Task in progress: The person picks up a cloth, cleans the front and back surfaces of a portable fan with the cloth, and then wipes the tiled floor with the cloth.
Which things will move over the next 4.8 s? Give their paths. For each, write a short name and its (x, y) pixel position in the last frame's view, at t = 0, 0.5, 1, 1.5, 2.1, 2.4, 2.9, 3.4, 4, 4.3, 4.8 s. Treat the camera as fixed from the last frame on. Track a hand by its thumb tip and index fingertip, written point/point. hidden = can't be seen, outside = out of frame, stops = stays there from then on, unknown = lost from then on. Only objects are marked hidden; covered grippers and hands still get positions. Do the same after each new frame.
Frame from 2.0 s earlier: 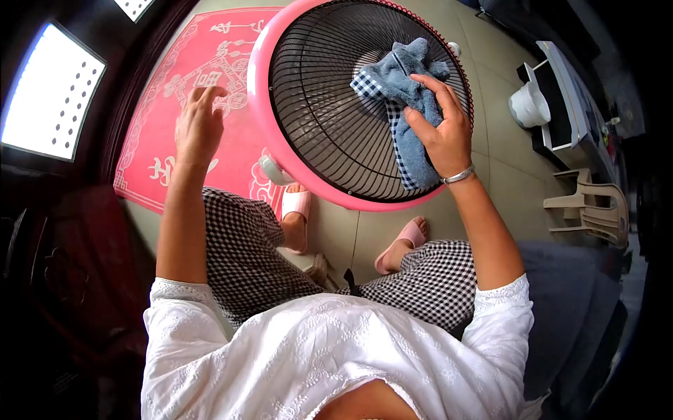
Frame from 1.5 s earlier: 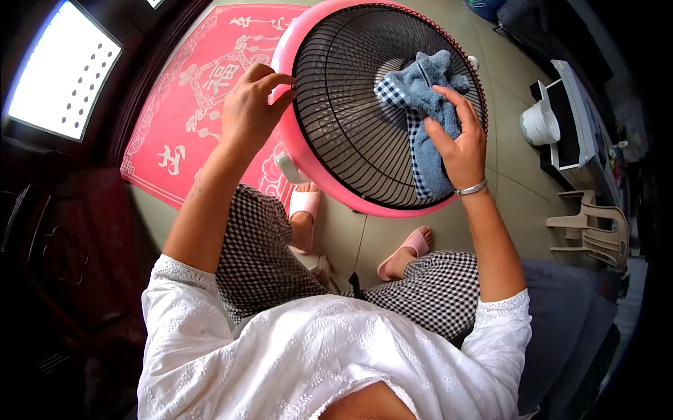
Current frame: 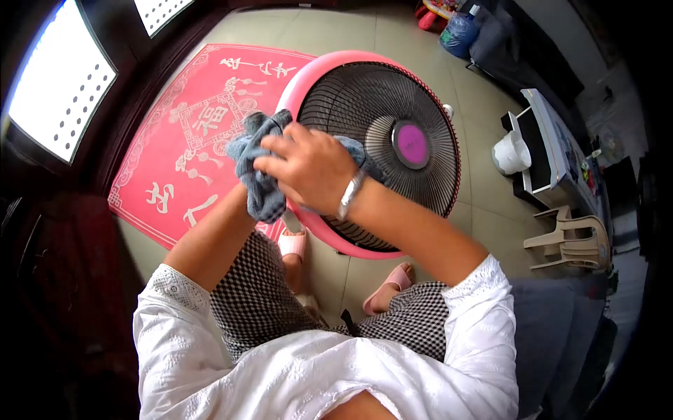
blue cloth with checkered trim: (268, 163) (334, 85) (280, 185) (403, 276) (406, 130) (344, 134) (357, 137) (475, 138) (326, 71) (376, 69) (465, 158)
left hand: (288, 134)/(298, 127) (267, 129)/(286, 135) (263, 124)/(286, 140) (275, 120)/(282, 127) (320, 126)/(310, 111) (301, 122)/(300, 110) (290, 114)/(272, 108) (289, 112)/(275, 107) (292, 116)/(279, 109) (294, 113)/(280, 107) (287, 114)/(273, 112)
right hand: (284, 179)/(262, 163) (325, 55)/(325, 50) (296, 205)/(286, 188) (412, 286)/(407, 273) (411, 150)/(423, 113) (348, 165)/(372, 104) (371, 171)/(356, 138) (475, 128)/(479, 102) (331, 65)/(317, 54) (386, 61)/(380, 47) (469, 155)/(470, 147)

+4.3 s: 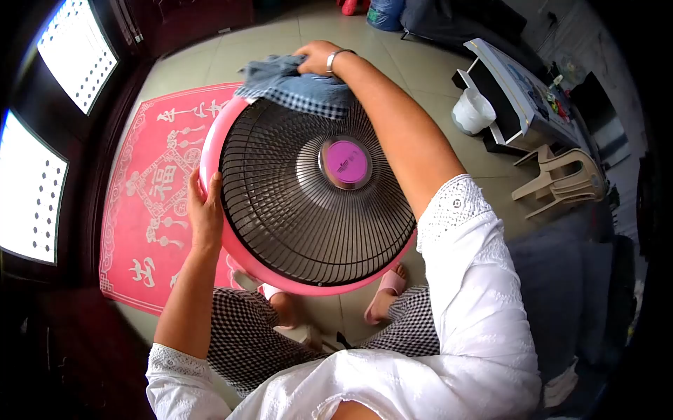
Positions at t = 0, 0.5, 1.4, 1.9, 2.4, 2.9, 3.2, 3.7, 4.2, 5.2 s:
blue cloth with checkered trim: (292, 84) (421, 142) (408, 283) (295, 347) (332, 320) (301, 159) (266, 273) (249, 218) (237, 114) (242, 235)
left hand: (214, 172)/(204, 167) (211, 173)/(202, 171) (211, 176)/(204, 178) (214, 175)/(208, 175) (214, 177)/(207, 176) (214, 179)/(206, 178) (216, 177)/(208, 175) (215, 177)/(208, 177) (213, 180)/(209, 178) (207, 179)/(216, 175)
right hand: (298, 73)/(290, 59) (424, 138)/(423, 128) (405, 276)/(410, 254) (323, 347)/(297, 331) (366, 296)/(338, 274) (303, 172)/(287, 152) (262, 255)/(236, 230) (281, 254)/(256, 245) (256, 118)/(234, 109) (263, 267)/(241, 254)

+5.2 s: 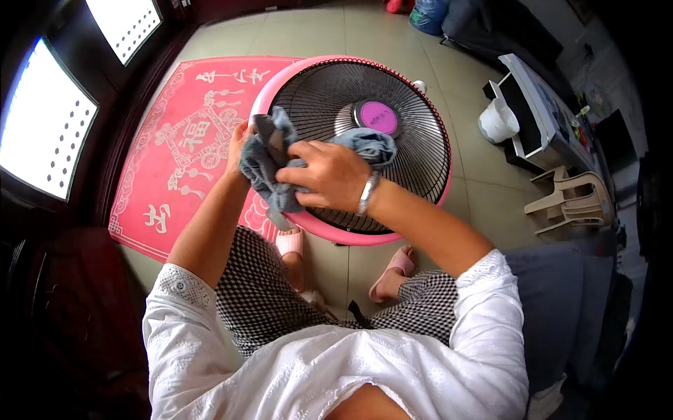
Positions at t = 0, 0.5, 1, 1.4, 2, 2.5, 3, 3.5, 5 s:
blue cloth with checkered trim: (289, 160) (446, 118) (464, 164) (457, 187) (429, 193) (428, 192) (480, 121) (351, 74) (409, 125)
pink portable fan with black grille: (351, 149) (354, 149) (354, 150) (353, 146) (364, 131) (370, 130) (368, 130) (341, 143) (451, 181)
left hand: (252, 122)/(260, 122) (266, 115)/(256, 100) (256, 117)/(253, 106) (261, 117)/(263, 117) (292, 126)/(277, 104) (306, 148)/(285, 118) (325, 145)/(310, 132) (373, 169)/(366, 136) (428, 181)/(417, 148)
right hand: (301, 194)/(285, 176) (453, 119)/(460, 108) (471, 139)/(480, 137) (460, 167)/(466, 164) (428, 176)/(434, 167) (432, 166)/(434, 160) (524, 105)/(511, 91) (396, 97)/(389, 66) (485, 180)/(512, 133)

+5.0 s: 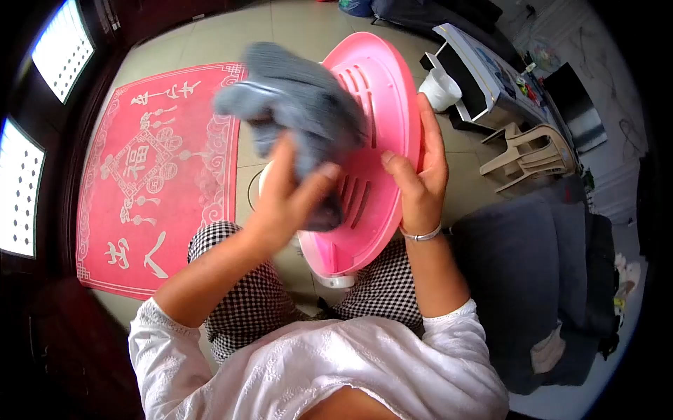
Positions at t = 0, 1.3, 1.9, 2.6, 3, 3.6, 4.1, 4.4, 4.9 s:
blue cloth with checkered trim: (300, 118) (382, 207) (323, 80) (294, 158) (329, 145) (339, 236) (300, 214) (280, 133) (302, 141)
pink portable fan with black grille: (355, 163) (369, 153) (373, 154) (378, 163) (381, 167) (383, 167) (385, 165) (380, 161) (389, 165)
left hand: (328, 169)/(315, 137) (363, 234)/(385, 223) (318, 78)/(322, 68) (292, 140)/(290, 139) (351, 166)/(334, 148) (352, 242)/(331, 222) (298, 214)/(285, 209) (297, 138)/(279, 127) (305, 162)/(312, 152)
right hand: (392, 154)/(420, 99) (442, 171)/(463, 124) (447, 185)/(467, 132) unknown

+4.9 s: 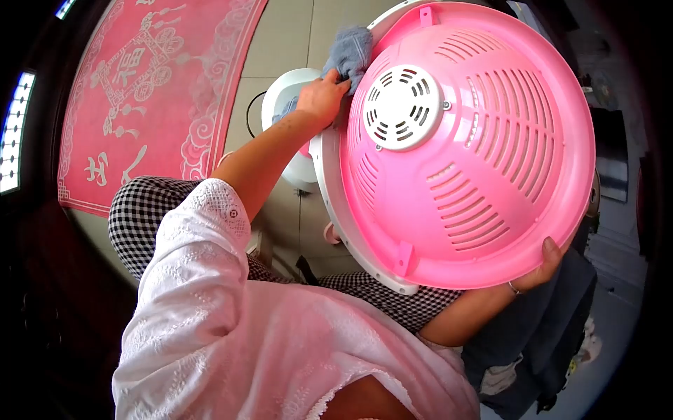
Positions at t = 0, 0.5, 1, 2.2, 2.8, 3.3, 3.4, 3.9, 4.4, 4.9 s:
blue cloth with checkered trim: (342, 65) (300, 141) (278, 71) (352, 213) (591, 178) (580, 208) (589, 201) (377, 20) (552, 114) (547, 193)
pink portable fan with black grille: (461, 147) (457, 149) (461, 152) (504, 193) (509, 220) (506, 203) (501, 202) (514, 214) (514, 226) (498, 215)
left hand: (339, 94)/(350, 83) (321, 169)/(302, 145) (289, 92)/(282, 71) (362, 239)/(363, 216) (573, 226)/(593, 182) (517, 264)/(561, 254) (539, 239)/(587, 229) outside (578, 148)/(572, 115) (489, 274)/(523, 263)
right hand: (552, 242)/(568, 201) (549, 243)/(578, 195) (553, 239)/(577, 196) (553, 237)/(581, 201) (545, 248)/(579, 201) (529, 269)/(571, 213) (528, 263)/(569, 207) (536, 271)/(574, 207) (546, 260)/(579, 203) (527, 275)/(575, 214)

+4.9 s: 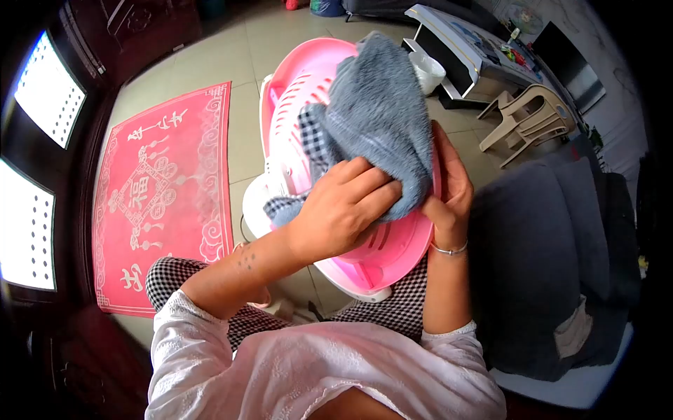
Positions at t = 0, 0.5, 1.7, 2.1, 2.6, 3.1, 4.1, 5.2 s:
blue cloth with checkered trim: (368, 131) (396, 49) (247, 134) (265, 215) (305, 292) (263, 223) (312, 290) (295, 279)
pink portable fan with black grille: (347, 170) (339, 167) (333, 169) (334, 172) (340, 182) (342, 179) (349, 195) (338, 161)
left hand: (379, 213)/(397, 187) (415, 110)/(444, 74) (241, 141)/(235, 137) (263, 213)/(261, 208) (316, 274)/(320, 264) (247, 207)/(238, 207) (318, 273)/(323, 267) (304, 262)/(302, 266)
right hand: (424, 196)/(434, 123) (413, 191)/(421, 119) (417, 187)/(433, 119) (418, 184)/(435, 116) (417, 185)/(433, 117) (417, 185)/(436, 118) (417, 183)/(416, 119) (418, 103)/(413, 66)

